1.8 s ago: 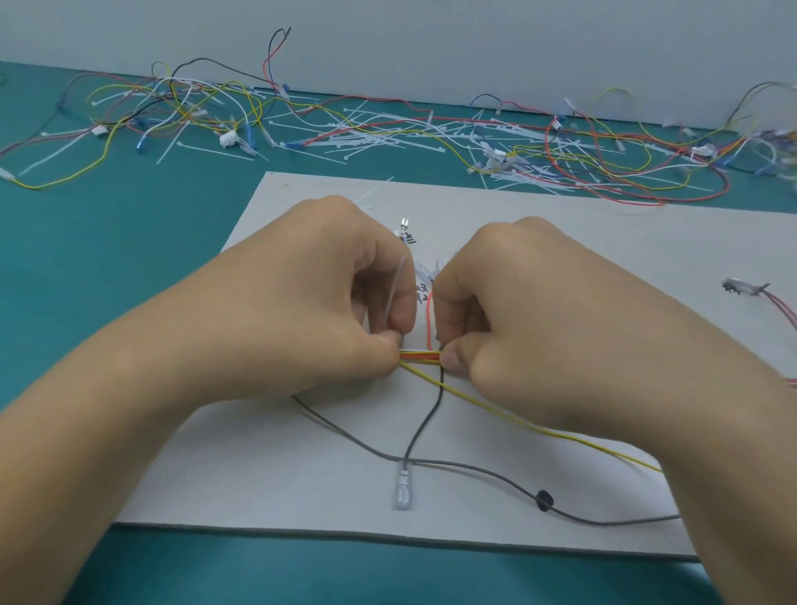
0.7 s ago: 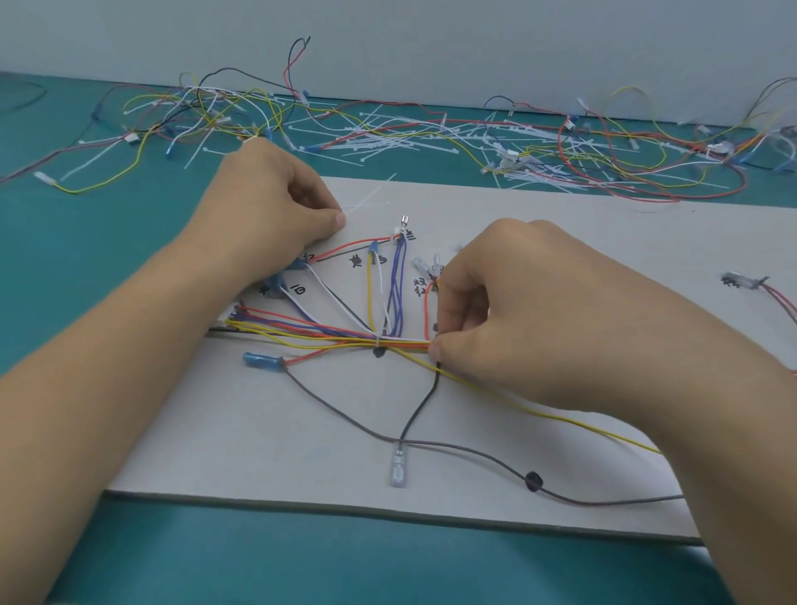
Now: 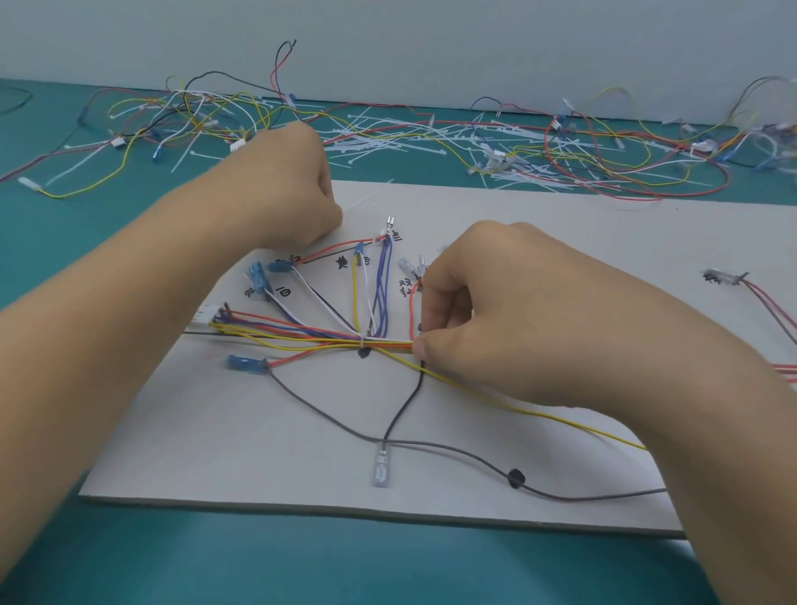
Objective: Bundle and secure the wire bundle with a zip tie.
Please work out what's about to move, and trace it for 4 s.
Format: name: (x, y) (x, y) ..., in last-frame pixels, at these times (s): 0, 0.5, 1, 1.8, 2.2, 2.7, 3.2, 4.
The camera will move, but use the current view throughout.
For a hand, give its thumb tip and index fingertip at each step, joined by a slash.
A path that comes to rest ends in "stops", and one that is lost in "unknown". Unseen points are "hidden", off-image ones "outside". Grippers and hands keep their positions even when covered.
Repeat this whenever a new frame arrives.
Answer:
white zip tie: (355, 202) (434, 227) (416, 242) (432, 317) (421, 290) (398, 276) (398, 283) (418, 256)
left hand: (329, 207)/(323, 223) (367, 245)/(370, 244) (395, 227)/(398, 244) (407, 216)/(411, 233) (411, 228)/(413, 226) (415, 251)/(405, 250) (420, 252)/(407, 252) (407, 266)/(404, 273)
right hand: (417, 334)/(437, 336) (422, 262)/(416, 225) (403, 254)/(428, 292) (419, 291)/(421, 303) (426, 254)/(430, 280) (455, 236)/(433, 231) (433, 235)/(419, 211) (444, 258)/(445, 253)

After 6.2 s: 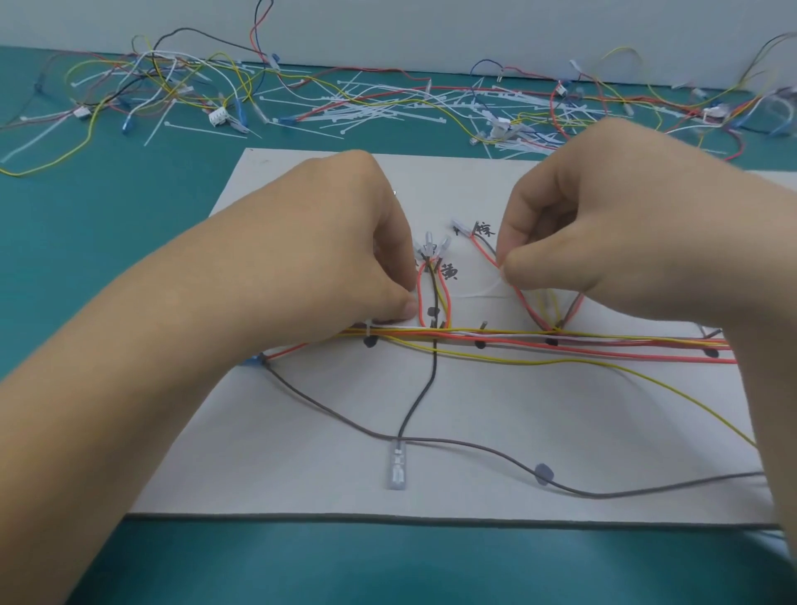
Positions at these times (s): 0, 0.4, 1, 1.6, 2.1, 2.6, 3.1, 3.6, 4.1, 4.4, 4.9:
white zip tie: (467, 296) (465, 296) (461, 297) (457, 298) (451, 298) (450, 298) (453, 292) (450, 276) stops
right hand: (508, 264)/(488, 256) (502, 275)/(485, 272) (502, 279)/(490, 285) (500, 290)/(484, 293) (491, 290)/(478, 292) (475, 274)/(476, 290) (464, 268)/(475, 278) (458, 265)/(469, 276) stops

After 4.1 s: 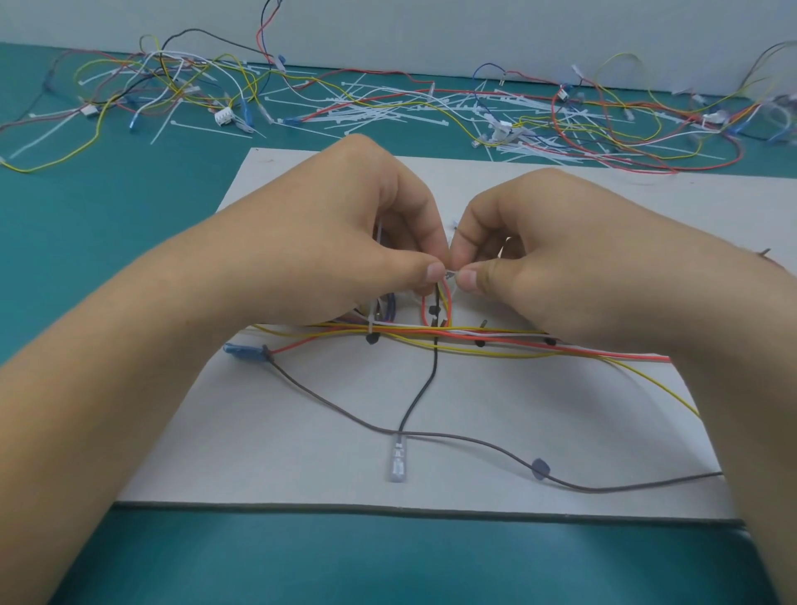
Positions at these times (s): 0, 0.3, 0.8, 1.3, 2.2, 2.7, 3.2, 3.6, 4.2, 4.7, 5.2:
left hand: (439, 271)/(443, 274) (438, 272)/(440, 280) (438, 273)/(439, 279) (435, 274)/(440, 285) (443, 263)/(445, 270) (452, 267)/(451, 277) (448, 266)/(446, 276) (451, 267)/(448, 276) (459, 264)/(447, 272) (439, 272)/(449, 280) (457, 268)/(448, 274)

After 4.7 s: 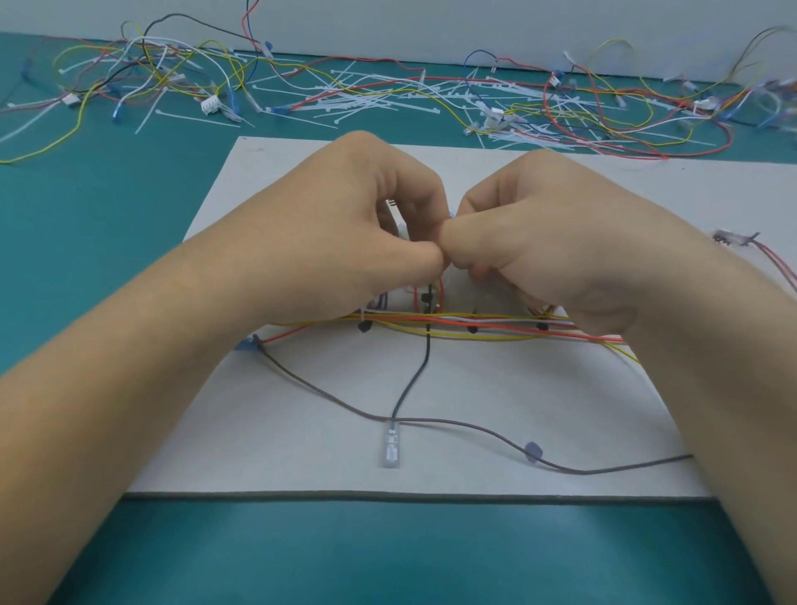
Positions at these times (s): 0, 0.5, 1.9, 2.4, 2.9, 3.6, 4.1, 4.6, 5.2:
white zip tie: (445, 257) (446, 258) (458, 248) (461, 182) (508, 229) (500, 236) (483, 271) (461, 286) (450, 286)
left hand: (431, 259)/(440, 266) (448, 254)/(440, 261) (418, 255)/(414, 254) (407, 218)/(405, 235) (420, 272)/(412, 264) (417, 267)/(411, 266) (415, 271)/(409, 268) (428, 285)/(426, 274) (412, 274)/(396, 287)
right hand: (445, 255)/(462, 267) (457, 261)/(460, 273) (476, 207)/(485, 213) (507, 127)/(546, 120) (555, 195)/(571, 205) (552, 192)/(574, 203) (570, 209)/(588, 222) (507, 242)/(530, 252) (484, 258)/(500, 260)

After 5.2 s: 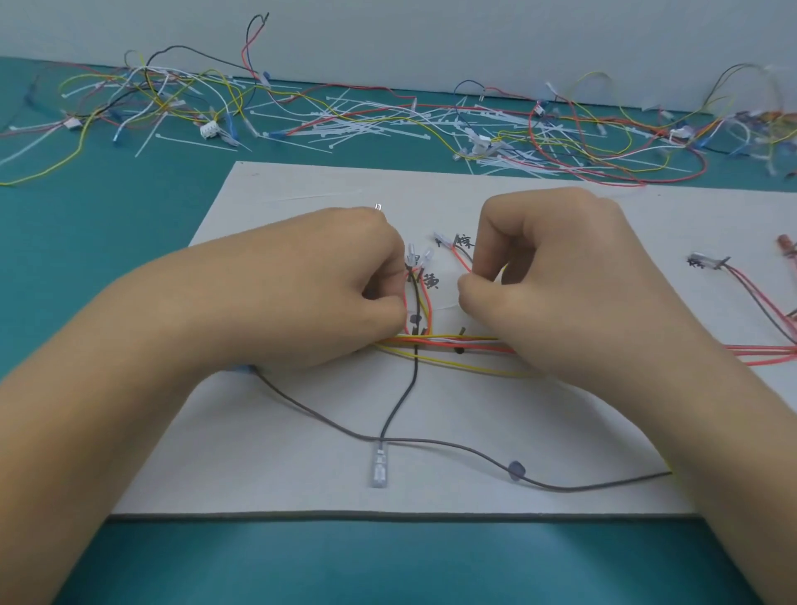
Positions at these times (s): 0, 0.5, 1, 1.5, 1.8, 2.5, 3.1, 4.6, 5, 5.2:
white zip tie: (438, 308) (421, 303) (428, 298) (430, 297) (431, 297) (431, 284) (433, 285) (434, 291) (435, 282) (438, 282)
left hand: (402, 297)/(386, 309) (399, 278)/(398, 284) (426, 291)/(421, 281) (420, 283)/(431, 279) (425, 295)/(420, 272) (424, 284)/(439, 281) (429, 291)/(436, 289) (431, 300)/(432, 286) (429, 289)/(431, 281) (429, 287)/(431, 283)
right hand: (470, 282)/(485, 284) (448, 300)/(450, 294) (452, 300)/(444, 291) (449, 305)/(442, 289) (443, 309)/(445, 287) (437, 303)/(451, 261) (439, 296)/(453, 268) (438, 301)/(444, 274) (437, 289)/(453, 263) (447, 278)/(456, 256)

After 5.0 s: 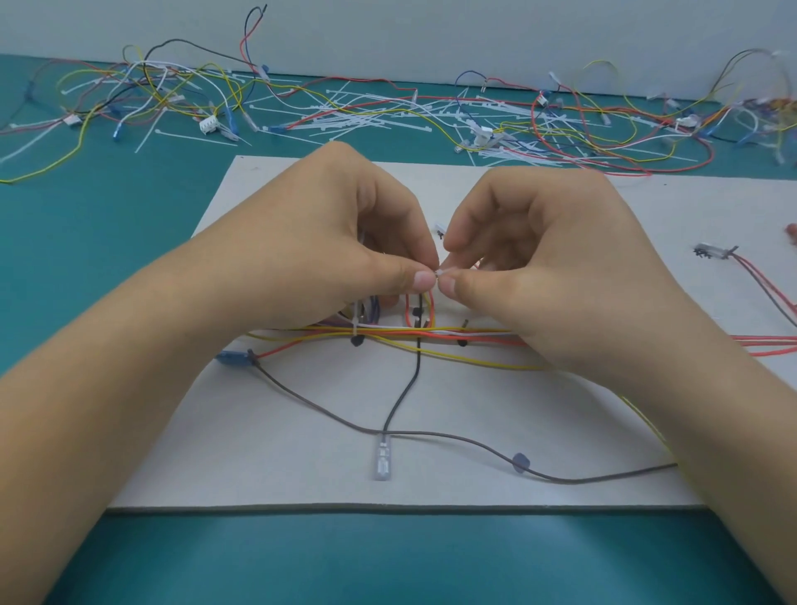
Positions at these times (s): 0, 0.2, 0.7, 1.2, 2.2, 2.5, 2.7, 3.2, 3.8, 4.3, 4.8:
left hand: (432, 281)/(433, 273) (431, 279)/(434, 275) (436, 271)/(431, 277) (439, 274)/(427, 279) (428, 280)/(418, 291) (425, 291)/(417, 301) (426, 283)/(419, 295) (421, 282)/(417, 285) (421, 286)/(416, 293) (417, 292)/(409, 302) (416, 290)/(411, 305)
right hand: (439, 281)/(455, 255) (449, 270)/(458, 247) (455, 272)/(455, 252) (462, 264)/(461, 245) (469, 241)/(482, 225) (504, 213)/(511, 192) (470, 239)/(462, 240) (454, 247)/(461, 275) (463, 243)/(469, 271) (476, 235)/(484, 266) (492, 226)/(499, 260)

